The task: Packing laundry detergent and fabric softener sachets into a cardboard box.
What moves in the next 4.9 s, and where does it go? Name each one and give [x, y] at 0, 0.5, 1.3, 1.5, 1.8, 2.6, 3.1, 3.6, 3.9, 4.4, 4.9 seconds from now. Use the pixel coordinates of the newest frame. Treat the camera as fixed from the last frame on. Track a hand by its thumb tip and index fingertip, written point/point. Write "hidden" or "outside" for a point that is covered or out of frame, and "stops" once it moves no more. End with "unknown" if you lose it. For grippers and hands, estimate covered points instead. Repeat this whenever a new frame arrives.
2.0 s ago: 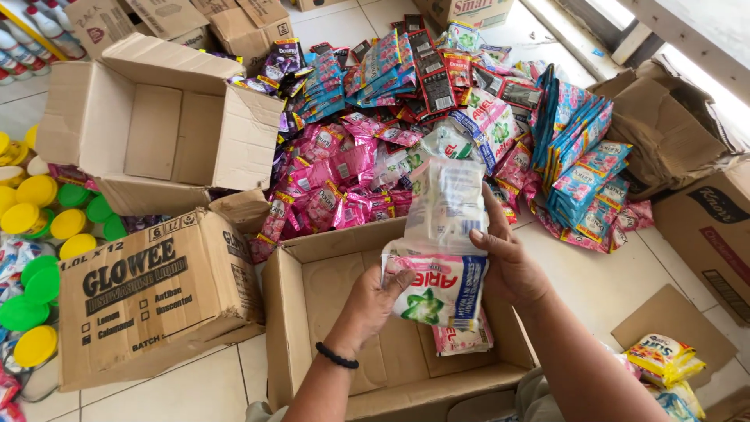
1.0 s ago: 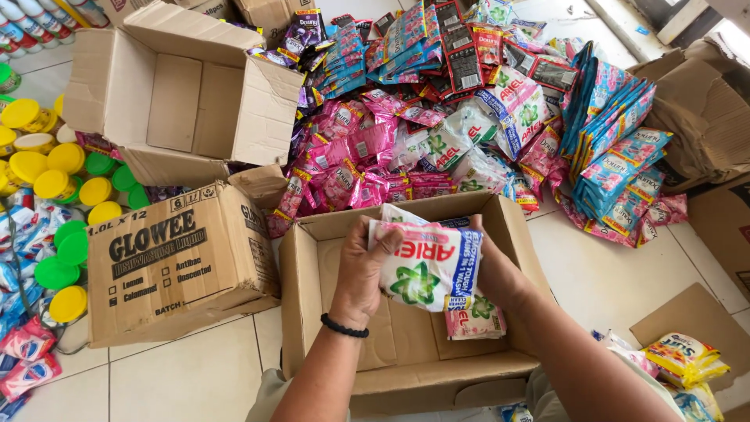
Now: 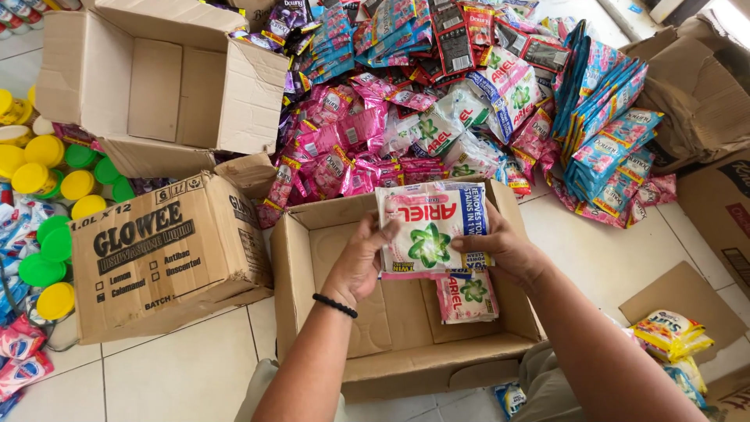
pink and white Ariel sachet strip (Removes Tough Stains): [434, 229] [429, 228] [429, 273] [439, 283] [454, 297] [459, 304] [465, 295] stops
pink and white Ariel twin sachet strip (Doble Linis): [472, 158] [472, 158] [472, 158] [472, 158] [472, 158] [472, 158] [449, 137] [438, 141] [437, 134] [438, 122] [453, 113]
left hand: [385, 219]/[400, 209] [405, 231]/[395, 206] [411, 271]/[409, 269] [421, 285]/[423, 281] [441, 300]/[441, 296] [446, 308]/[436, 287] [442, 169]/[439, 164] [442, 174]/[424, 152] [441, 171]/[421, 147] [437, 148]/[426, 139] [433, 123]/[431, 111]
right hand: [457, 240]/[455, 197] [454, 239]/[452, 207] [437, 255]/[445, 236] [446, 266]/[443, 241] [468, 270]/[453, 263] [450, 259]/[445, 255] [455, 167]/[466, 145] [442, 171]/[449, 146] [442, 158]/[450, 143] [448, 137]/[451, 129] [455, 105]/[468, 94]

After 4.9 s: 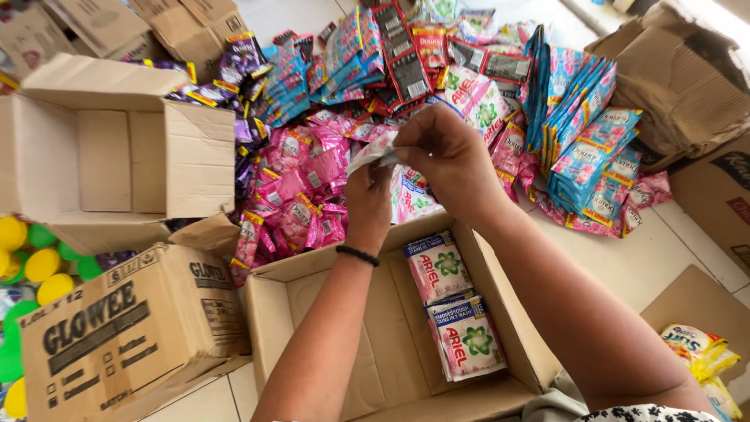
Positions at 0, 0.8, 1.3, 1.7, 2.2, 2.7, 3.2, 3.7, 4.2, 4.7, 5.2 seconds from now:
pink and white Ariel twin sachet strip (Doble Linis): [393, 170] [18, 314] [339, 387] [362, 331] [344, 334] [360, 337] [354, 360] [369, 326] [368, 341] [359, 328] [373, 342]
left hand: [391, 163]/[387, 150] outside [303, 317]/[313, 297] [348, 315]/[349, 289] [307, 295]/[304, 292] [312, 294]/[366, 321] [332, 310]/[339, 269] [351, 300]/[347, 281] [344, 311]/[328, 282] [350, 318]/[338, 283] [345, 342]/[351, 307]
right hand: [399, 155]/[410, 143] [397, 288]/[403, 211] [395, 331]/[387, 288] [411, 293]/[401, 281] [386, 327]/[377, 303] [391, 326]/[382, 299] [416, 331]/[399, 299] [403, 314]/[405, 285] [406, 310]/[419, 281] [440, 263]/[430, 286] [407, 297]/[385, 304]

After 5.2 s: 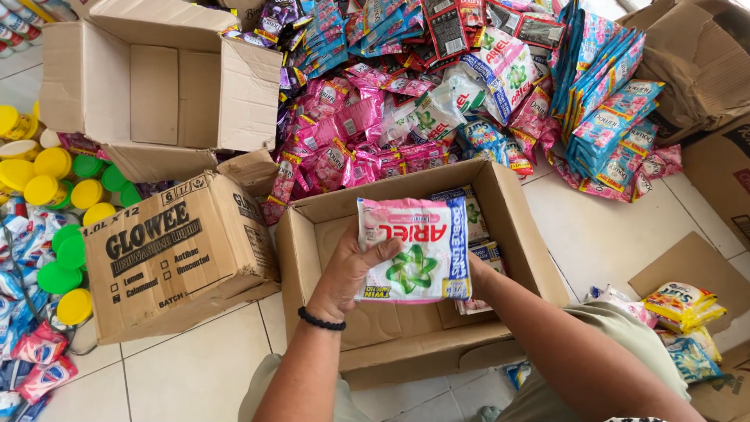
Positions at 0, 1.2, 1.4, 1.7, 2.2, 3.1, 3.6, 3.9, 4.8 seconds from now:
pink and white Ariel twin sachet strip (Doble Linis): [414, 250] [414, 240] [406, 247] [414, 261] [406, 241] [413, 232] [402, 221] [421, 243] [417, 238]
left hand: [394, 241]/[397, 219] [386, 226]/[397, 210] [390, 236]/[391, 212] [394, 249]/[395, 215] [379, 220]/[388, 211] [389, 223]/[400, 211] [364, 217]/[381, 199] [401, 240]/[401, 216] [400, 231]/[378, 211]
right hand: [431, 239]/[411, 246] [466, 200]/[439, 206] [467, 200]/[446, 215] [427, 259]/[421, 235] [431, 255]/[409, 233] [443, 225]/[428, 214] [436, 233]/[412, 261] [452, 219]/[425, 224] [435, 224]/[437, 225]

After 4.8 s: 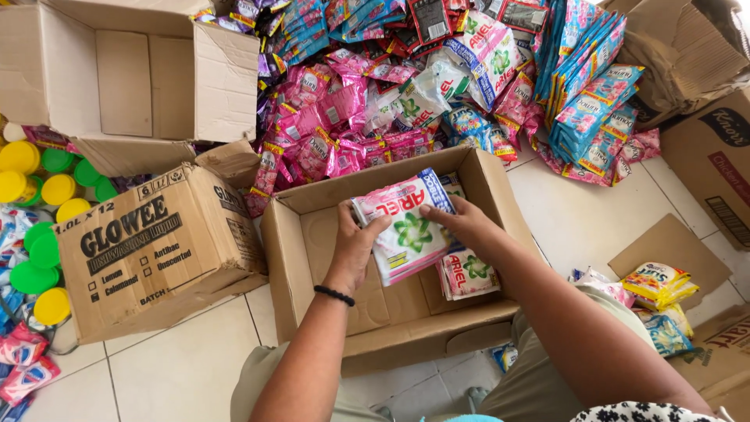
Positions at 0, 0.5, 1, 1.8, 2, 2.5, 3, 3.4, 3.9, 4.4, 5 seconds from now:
pink and white Ariel twin sachet strip (Doble Linis): [407, 225] [438, 252] [440, 217] [436, 201] [435, 202] [456, 205] stops
green and white Ariel sachet strip: [428, 94] [428, 94] [428, 94] [428, 94] [428, 94] [428, 94] [413, 97] [407, 110] [414, 172] [394, 174] [418, 216]
left hand: [389, 218]/[367, 198] [410, 260]/[412, 257] [435, 234]/[429, 227] [443, 236]/[422, 214] [443, 234]/[424, 215] [418, 153]/[414, 150] [408, 155]/[400, 145] [406, 154]/[370, 129] [379, 201]/[374, 184] [363, 197]/[363, 180] [401, 253]/[407, 242]
right hand: [424, 210]/[427, 211] [435, 236]/[432, 212] [440, 211]/[428, 184] [431, 203]/[442, 178] [430, 202]/[444, 179] [424, 127]/[426, 124] [402, 132]/[408, 125] [401, 125]/[394, 107] [420, 189]/[409, 165] [471, 192]/[469, 179] [430, 231]/[424, 218]

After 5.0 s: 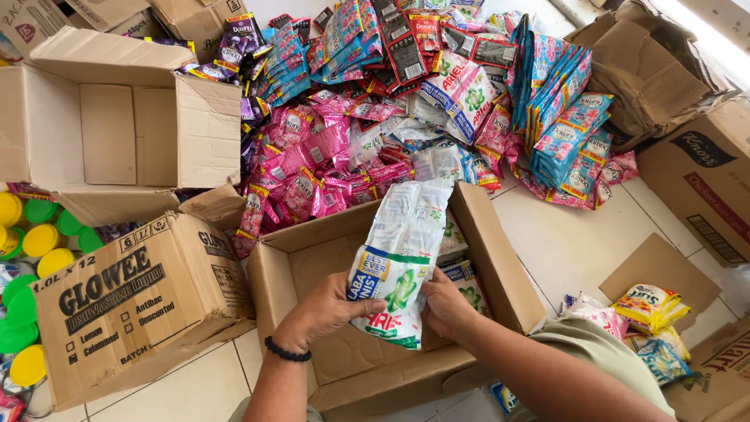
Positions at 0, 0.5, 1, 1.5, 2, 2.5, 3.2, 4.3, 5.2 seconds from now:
green and white Ariel sachet strip: [398, 264] [400, 266] [415, 259] [413, 239] [412, 193] stops
torn blue and white detergent sachet: hidden hidden hidden hidden [414, 144] [410, 159] [410, 160] [409, 154] [403, 150]
left hand: [382, 305]/[388, 292] [385, 282]/[375, 268] [404, 304]/[398, 276] [396, 211]/[401, 204] [403, 164]/[410, 145] [400, 170]/[397, 164] [410, 164]/[415, 174] [403, 151]/[406, 152] [384, 146]/[385, 136]
right hand: [413, 273]/[407, 259] [412, 273]/[405, 260] [420, 285]/[423, 265] [442, 195]/[443, 195] [436, 161]/[427, 146] [429, 164]/[423, 153] [416, 144]/[420, 154] [420, 142]/[418, 160] [417, 142]/[409, 145]

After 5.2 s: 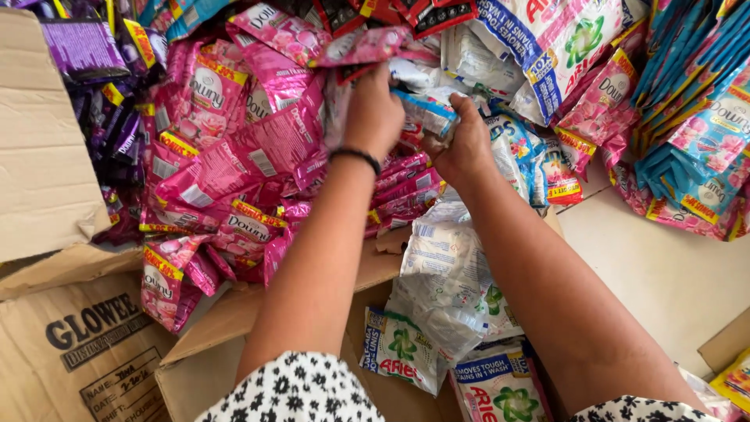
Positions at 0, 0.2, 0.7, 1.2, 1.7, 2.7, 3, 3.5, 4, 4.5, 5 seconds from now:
torn blue and white detergent sachet: [427, 114] [432, 115] [433, 125] [427, 127] [425, 125] [434, 127] [436, 128] [432, 123] [430, 119] [430, 108] [416, 103]
left hand: [390, 93]/[394, 70] [409, 123]/[411, 85] [409, 135]/[424, 109] [418, 141]/[420, 118] [413, 117]/[413, 112] [423, 140]/[436, 118] [419, 134]/[436, 105] [412, 135]/[433, 99] [414, 134]/[432, 97] [413, 133]/[429, 94] [412, 108]/[420, 79]
right hand: [455, 97]/[439, 101] [459, 93]/[436, 95] [471, 104]/[435, 102] [453, 110]/[431, 114] [453, 119]/[425, 120] [453, 120]/[434, 123] [451, 121]/[431, 124] [452, 131]/[438, 137] [457, 105]/[438, 110] [443, 127]/[450, 132] [433, 103]/[426, 90]

